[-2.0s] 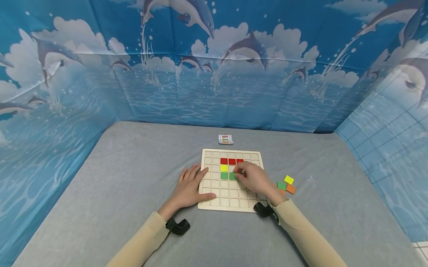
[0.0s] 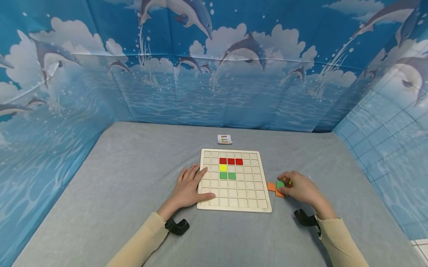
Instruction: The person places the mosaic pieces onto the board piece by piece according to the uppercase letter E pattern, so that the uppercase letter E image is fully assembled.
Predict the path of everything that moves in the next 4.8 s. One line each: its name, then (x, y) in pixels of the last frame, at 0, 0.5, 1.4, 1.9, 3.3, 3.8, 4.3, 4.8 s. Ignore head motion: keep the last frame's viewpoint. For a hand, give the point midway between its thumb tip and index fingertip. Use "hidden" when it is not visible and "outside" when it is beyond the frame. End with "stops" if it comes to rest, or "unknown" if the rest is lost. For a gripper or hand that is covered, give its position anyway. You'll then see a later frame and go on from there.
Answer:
green square tile: (280, 185) (280, 185) (281, 184) (264, 177) (240, 176) stops
right hand: (284, 186) (285, 187) (285, 186) (269, 178) (247, 175) stops

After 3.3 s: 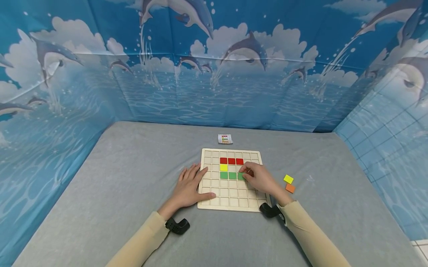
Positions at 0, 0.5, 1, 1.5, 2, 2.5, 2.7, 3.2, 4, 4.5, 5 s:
right hand: (247, 175) (247, 176) (247, 176) (248, 178) (274, 168) (287, 175) (288, 178) (285, 176) (295, 182) (296, 183) (292, 181)

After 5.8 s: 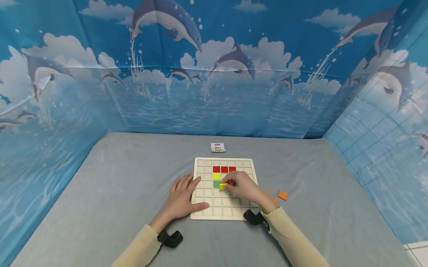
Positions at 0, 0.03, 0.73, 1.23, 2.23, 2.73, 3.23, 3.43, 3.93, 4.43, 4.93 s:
yellow square tile: (223, 186) (223, 186) (216, 192) stops
orange square tile: (265, 192) (265, 192) (265, 192) (265, 192) (265, 192) (265, 192) (265, 194) (265, 194) (265, 189) (244, 190) (223, 199)
right hand: (229, 186) (229, 187) (225, 192) (224, 192) (246, 193) (267, 195) (269, 195) (271, 194) (269, 188) (249, 190) (228, 199)

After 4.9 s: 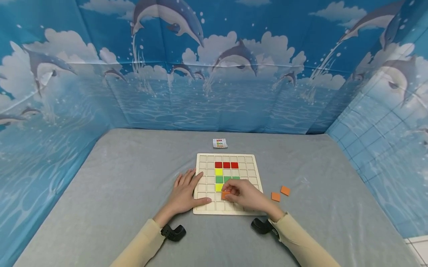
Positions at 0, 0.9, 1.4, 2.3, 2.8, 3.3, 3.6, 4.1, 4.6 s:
orange square tile: (276, 197) (276, 197) (276, 197) (276, 197) (276, 197) (275, 196) (274, 196) (272, 194) (248, 188)
right hand: (231, 195) (226, 196) (227, 197) (262, 195) (283, 198) (284, 199) (282, 197) (278, 194) (257, 191)

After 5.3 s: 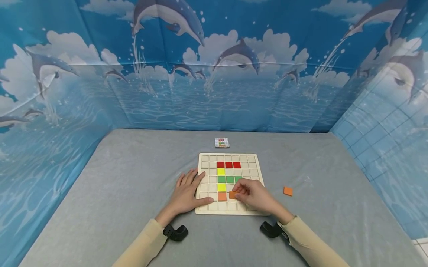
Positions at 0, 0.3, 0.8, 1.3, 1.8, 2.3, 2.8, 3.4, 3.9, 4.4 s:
right hand: (241, 195) (239, 196) (238, 197) (238, 200) (244, 198) (272, 188) (288, 188) (295, 194) (292, 193) (289, 191)

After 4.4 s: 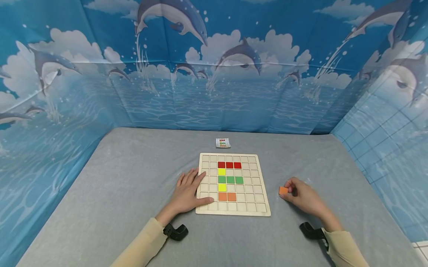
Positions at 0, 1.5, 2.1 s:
orange square tile: (284, 191) (242, 196) (240, 196)
right hand: (290, 192) (249, 197) (248, 196)

